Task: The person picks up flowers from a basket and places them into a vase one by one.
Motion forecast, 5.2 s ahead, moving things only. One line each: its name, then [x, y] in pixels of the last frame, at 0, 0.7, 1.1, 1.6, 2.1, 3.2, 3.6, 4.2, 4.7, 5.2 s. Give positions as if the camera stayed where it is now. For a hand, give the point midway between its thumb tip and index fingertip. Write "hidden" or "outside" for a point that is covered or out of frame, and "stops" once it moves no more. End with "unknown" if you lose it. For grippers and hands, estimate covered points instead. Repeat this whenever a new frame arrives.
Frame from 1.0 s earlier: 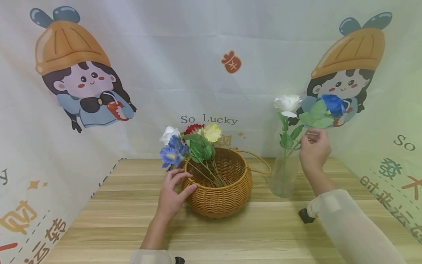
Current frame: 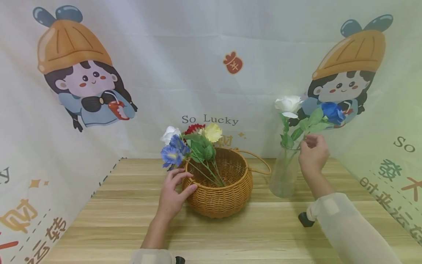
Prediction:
right hand: [294, 139] [293, 139] [288, 140] [276, 140] [262, 144] [225, 150] [216, 149] [202, 156] [199, 165] [198, 171]

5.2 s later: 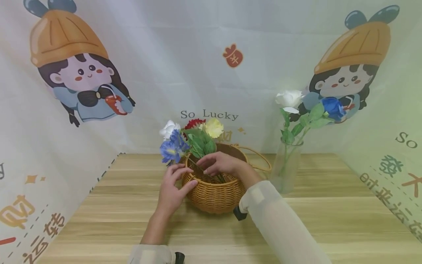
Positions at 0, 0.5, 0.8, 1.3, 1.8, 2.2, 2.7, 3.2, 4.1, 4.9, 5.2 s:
blue-purple iris: [178, 153] [181, 152] [187, 143] [194, 137] [201, 129] [206, 124] [218, 119] [236, 115] [276, 101] [304, 83] [313, 76]
right hand: [197, 167] [198, 168] [199, 163] [203, 156] [204, 151] [207, 148] [215, 144] [226, 140] [252, 130] [274, 114] [282, 108]

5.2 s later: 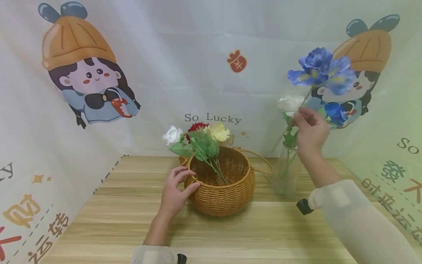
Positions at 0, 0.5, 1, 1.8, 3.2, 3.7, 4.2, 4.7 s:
blue-purple iris: [315, 82] [327, 73] [330, 72] [319, 92] [290, 112] [286, 113] [284, 115] [282, 115]
right hand: [285, 113] [295, 106] [300, 104] [294, 119] [279, 133] [277, 134] stops

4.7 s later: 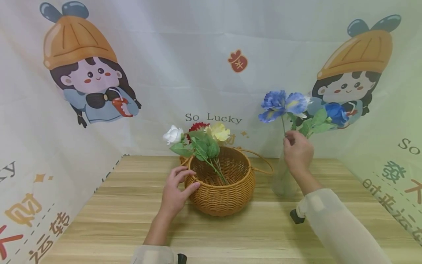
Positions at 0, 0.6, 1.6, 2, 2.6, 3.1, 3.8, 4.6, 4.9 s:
blue-purple iris: [283, 115] [283, 116] [283, 132] stops
right hand: [276, 135] [277, 136] [277, 142] [275, 147] [266, 153] [255, 153] [236, 153] [218, 151] [215, 150]

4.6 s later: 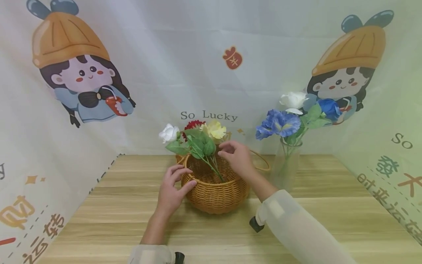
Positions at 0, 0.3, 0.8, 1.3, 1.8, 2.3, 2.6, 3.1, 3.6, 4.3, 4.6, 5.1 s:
right hand: [214, 148] [211, 148] [209, 154] [207, 157] [207, 159] [207, 160] [206, 160] [206, 159] [207, 157] [209, 154] stops

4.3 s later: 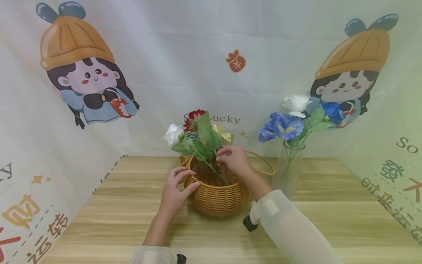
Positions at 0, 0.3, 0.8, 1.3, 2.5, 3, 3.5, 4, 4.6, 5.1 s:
red flower with broad leaves: [205, 132] [205, 130] [206, 131] [210, 126] [256, 101] [275, 93] [287, 93] [305, 103] [326, 100] [342, 82]
right hand: [211, 156] [211, 155] [214, 157] [217, 154] [243, 133] [256, 126] [267, 127] [281, 134] [298, 129] [308, 113]

